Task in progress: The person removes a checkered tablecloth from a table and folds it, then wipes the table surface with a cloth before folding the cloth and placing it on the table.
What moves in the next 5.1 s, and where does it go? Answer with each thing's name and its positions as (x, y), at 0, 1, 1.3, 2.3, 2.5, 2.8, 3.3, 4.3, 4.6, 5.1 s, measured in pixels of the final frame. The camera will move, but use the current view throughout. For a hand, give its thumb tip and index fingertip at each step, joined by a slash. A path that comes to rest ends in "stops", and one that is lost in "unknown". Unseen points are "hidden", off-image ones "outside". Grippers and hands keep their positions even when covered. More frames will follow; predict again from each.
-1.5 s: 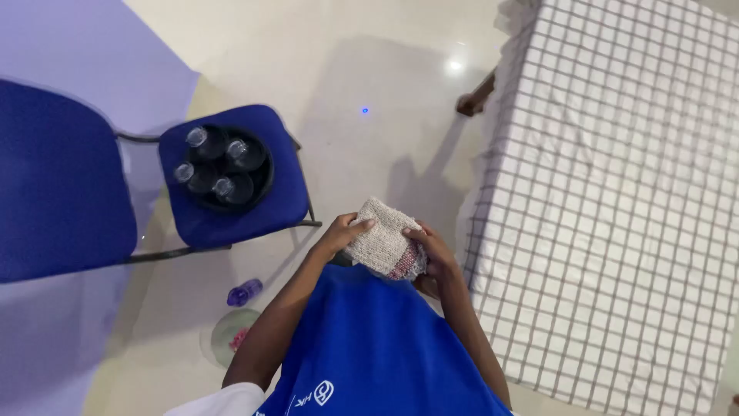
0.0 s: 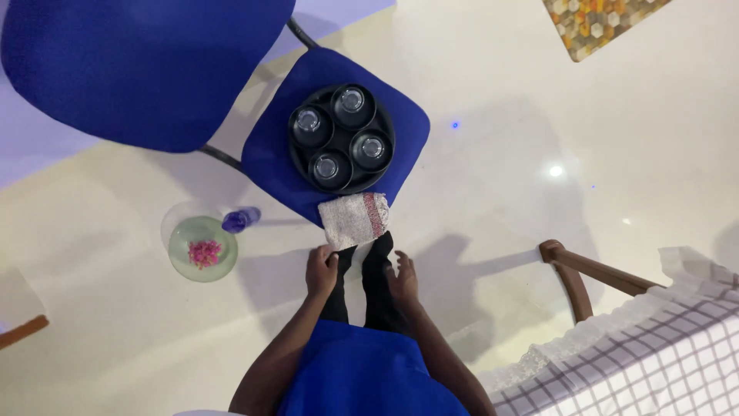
white checkered tablecloth: (647, 364) (647, 364) outside outside outside outside outside outside outside outside
left hand: (336, 253)/(331, 245) (417, 393)/(427, 365) (435, 402)/(434, 382) outside outside outside outside outside/(488, 411) outside/(531, 415) outside
right hand: (389, 266)/(397, 249) outside outside outside outside outside outside outside outside outside

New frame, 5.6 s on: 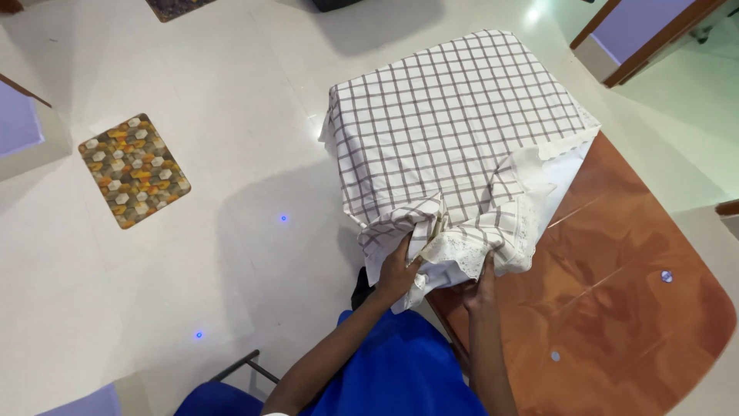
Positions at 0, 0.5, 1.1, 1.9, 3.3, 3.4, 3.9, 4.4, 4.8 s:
white checkered tablecloth: (453, 162) (411, 114) (399, 87) (346, 41) outside outside outside outside outside
left hand: (422, 258)/(413, 231) (369, 189)/(363, 167) (363, 104)/(360, 83) (326, 9)/(324, 8) outside outside outside outside outside
right hand: (494, 251)/(472, 244) (418, 189)/(433, 191) (411, 127)/(423, 123) (389, 34)/(388, 52) outside outside outside outside outside

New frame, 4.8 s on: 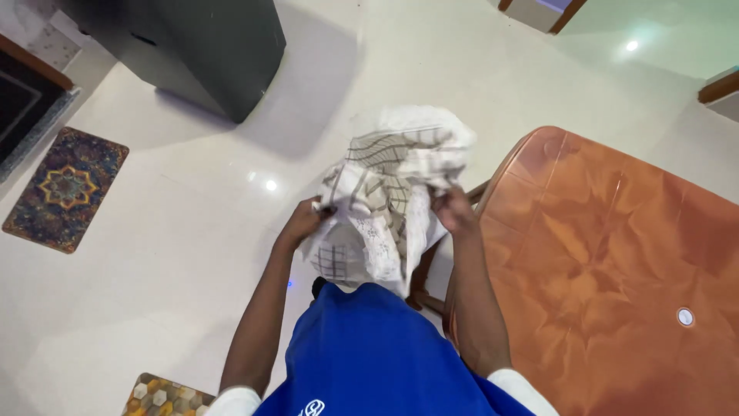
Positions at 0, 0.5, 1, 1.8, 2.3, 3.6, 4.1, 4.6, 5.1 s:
white checkered tablecloth: (387, 199) (382, 217) (384, 209) (383, 244) stops
left hand: (333, 212)/(329, 207) (323, 204)/(316, 211) (287, 211)/(285, 203) (354, 238)/(352, 227) (391, 283)/(394, 291) outside outside outside outside
right hand: (441, 170)/(432, 169) (491, 172)/(470, 164) (498, 178)/(490, 172) (366, 239)/(360, 237) (398, 285)/(387, 282) outside outside outside outside

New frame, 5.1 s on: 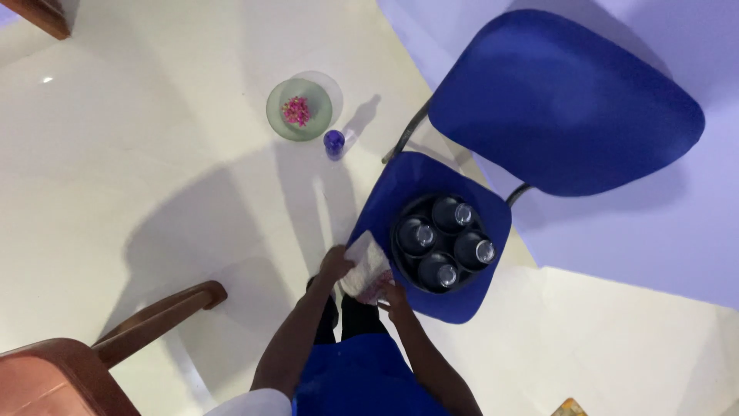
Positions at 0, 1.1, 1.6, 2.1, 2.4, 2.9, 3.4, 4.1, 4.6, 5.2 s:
small beige cloth with red stripe: (366, 268) outside outside outside outside outside outside outside outside outside
left hand: (357, 265)/(348, 245) outside outside outside outside outside outside outside outside outside
right hand: (376, 279)/(387, 273) outside/(79, 413) outside outside outside outside outside outside outside outside

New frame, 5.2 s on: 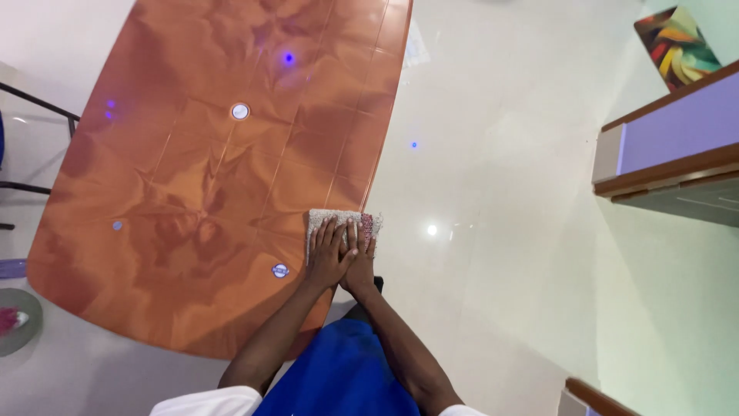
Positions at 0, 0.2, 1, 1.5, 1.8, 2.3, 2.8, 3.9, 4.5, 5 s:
small beige cloth with red stripe: (343, 235) (345, 218) (372, 105) (388, 10) outside outside outside outside outside outside
left hand: (356, 250)/(344, 221) (358, 233)/(345, 206) (388, 115)/(378, 92) (407, 13)/outside outside outside outside outside outside outside
right hand: (335, 254)/(341, 223) (340, 239)/(343, 210) (368, 132)/(374, 101) (388, 43)/(389, 14) outside outside outside outside outside outside

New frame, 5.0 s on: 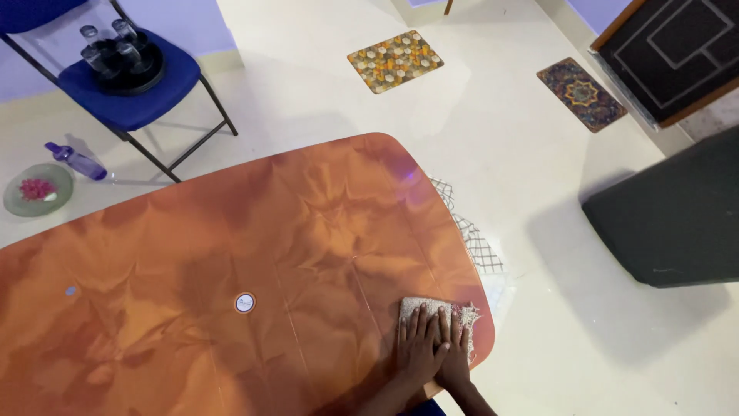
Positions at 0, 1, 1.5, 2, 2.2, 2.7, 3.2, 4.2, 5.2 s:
small beige cloth with red stripe: (436, 326) (384, 193) (352, 161) (363, 197) (380, 253) (391, 368) (383, 358) (318, 165) (348, 312)
left hand: (448, 347)/(433, 316) (390, 198)/(377, 181) (359, 166)/(347, 151) (369, 205)/(357, 187) (386, 263)/(373, 243) (399, 385)/(382, 356) (392, 374)/(375, 346) (323, 169)/(312, 155) (354, 327)/(340, 304)
right hand: (423, 349)/(433, 317) (373, 214)/(377, 185) (343, 184)/(344, 153) (352, 220)/(356, 189) (368, 275)/(373, 244) (376, 390)/(382, 356) (371, 383)/(377, 348) (310, 184)/(311, 158) (334, 334)/(336, 303)

